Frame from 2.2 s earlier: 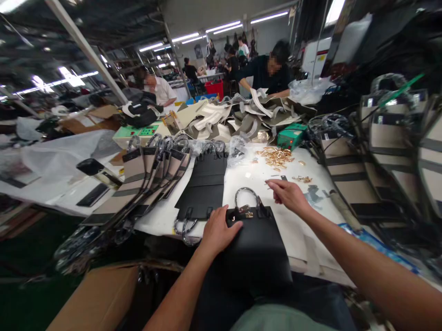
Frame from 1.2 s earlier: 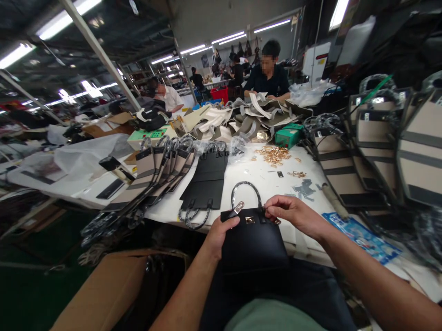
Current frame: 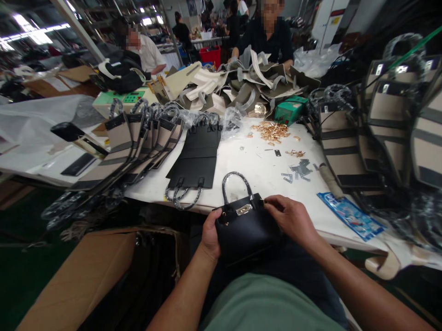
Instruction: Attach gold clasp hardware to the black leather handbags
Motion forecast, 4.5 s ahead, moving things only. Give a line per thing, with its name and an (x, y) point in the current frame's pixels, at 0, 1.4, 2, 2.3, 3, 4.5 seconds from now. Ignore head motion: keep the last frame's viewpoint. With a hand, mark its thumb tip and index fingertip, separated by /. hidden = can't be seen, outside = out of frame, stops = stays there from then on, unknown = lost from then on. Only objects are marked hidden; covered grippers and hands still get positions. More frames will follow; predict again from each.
black leather handbag panel with gold lock: (247, 230) (246, 226) (245, 228) (246, 230) (249, 233) (247, 254)
left hand: (221, 211)/(234, 210) (244, 190)/(254, 197) (251, 198)/(260, 199) (251, 199)/(258, 202) (250, 202)/(258, 204) (254, 235)/(262, 219)
right hand: (268, 205)/(264, 204) (272, 203)/(272, 203) (271, 205)/(270, 205) (268, 206)/(265, 201) (265, 207)/(261, 204) (266, 235)/(265, 231)

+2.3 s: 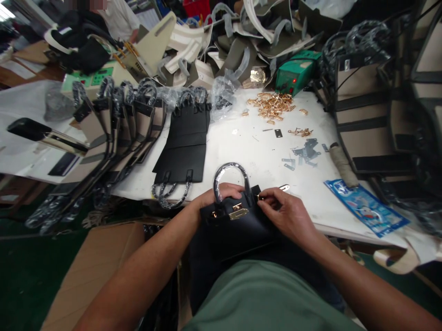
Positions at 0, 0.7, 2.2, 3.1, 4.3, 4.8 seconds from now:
black leather handbag panel with gold lock: (239, 227) (243, 230) (238, 258) (213, 233) (80, 153) (80, 162)
left hand: (242, 198)/(251, 198) (241, 200)/(250, 201) (239, 251)/(251, 227) (169, 290)/(186, 251) (111, 147)/(102, 143) outside/(9, 229)
right hand: (262, 203)/(260, 197) (259, 204)/(255, 201) (255, 250)/(256, 239) (217, 194)/(220, 180) unknown

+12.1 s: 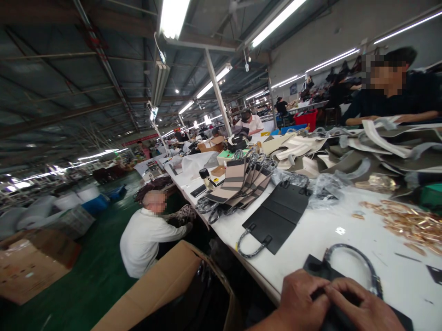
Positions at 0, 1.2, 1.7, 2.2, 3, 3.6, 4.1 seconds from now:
black leather handbag panel: (352, 308) outside stops
gold clasp: hidden (323, 281) (321, 277) (321, 277) (317, 265) (328, 277) (323, 279)
left hand: (334, 299)/(336, 289) (329, 288)/(332, 281) (324, 284)/(330, 271) (323, 283)/(323, 275) (319, 270)/(321, 265) (328, 283)/(327, 278) (327, 281)/(321, 279)

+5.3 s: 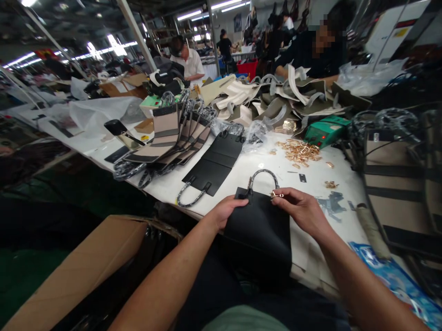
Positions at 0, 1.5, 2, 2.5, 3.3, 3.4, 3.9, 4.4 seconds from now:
black leather handbag panel: (261, 232) (251, 233) (251, 234) (251, 234) (250, 232) stops
gold clasp: (276, 195) (260, 204) stops
right hand: (274, 199)/(272, 194) (265, 208)/(258, 204) (266, 209)/(260, 208) (262, 207)/(258, 205) (264, 207)/(263, 205) (265, 207)/(263, 205) (263, 205)/(261, 204) (261, 206)/(262, 204)

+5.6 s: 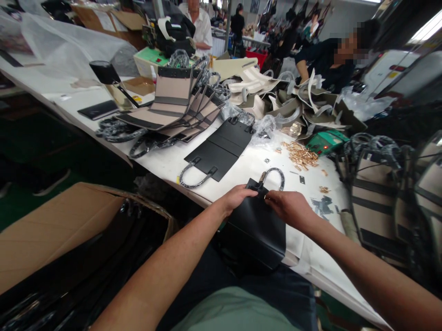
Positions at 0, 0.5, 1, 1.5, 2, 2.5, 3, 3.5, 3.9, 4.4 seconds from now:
black leather handbag panel: (258, 226) (259, 225) (258, 224) (258, 225) (257, 224) (258, 225) (258, 223) (261, 226) (263, 228) (268, 228)
left hand: (258, 195)/(261, 192) (258, 194)/(261, 193) (257, 193)/(260, 193) (257, 194)/(261, 195) (257, 193)/(261, 194) (256, 193)/(260, 193) (256, 193)/(260, 193) (260, 197)/(260, 193) (260, 196)/(257, 184) (263, 192)/(250, 195)
right hand: (269, 201)/(268, 202) (273, 203)/(268, 202) (274, 202)/(269, 201) (275, 202)/(267, 201) (276, 202)/(271, 202) (272, 201)/(267, 202) (274, 201)/(267, 199) (271, 202)/(268, 204) (286, 195)/(280, 188) (311, 179)/(307, 177)

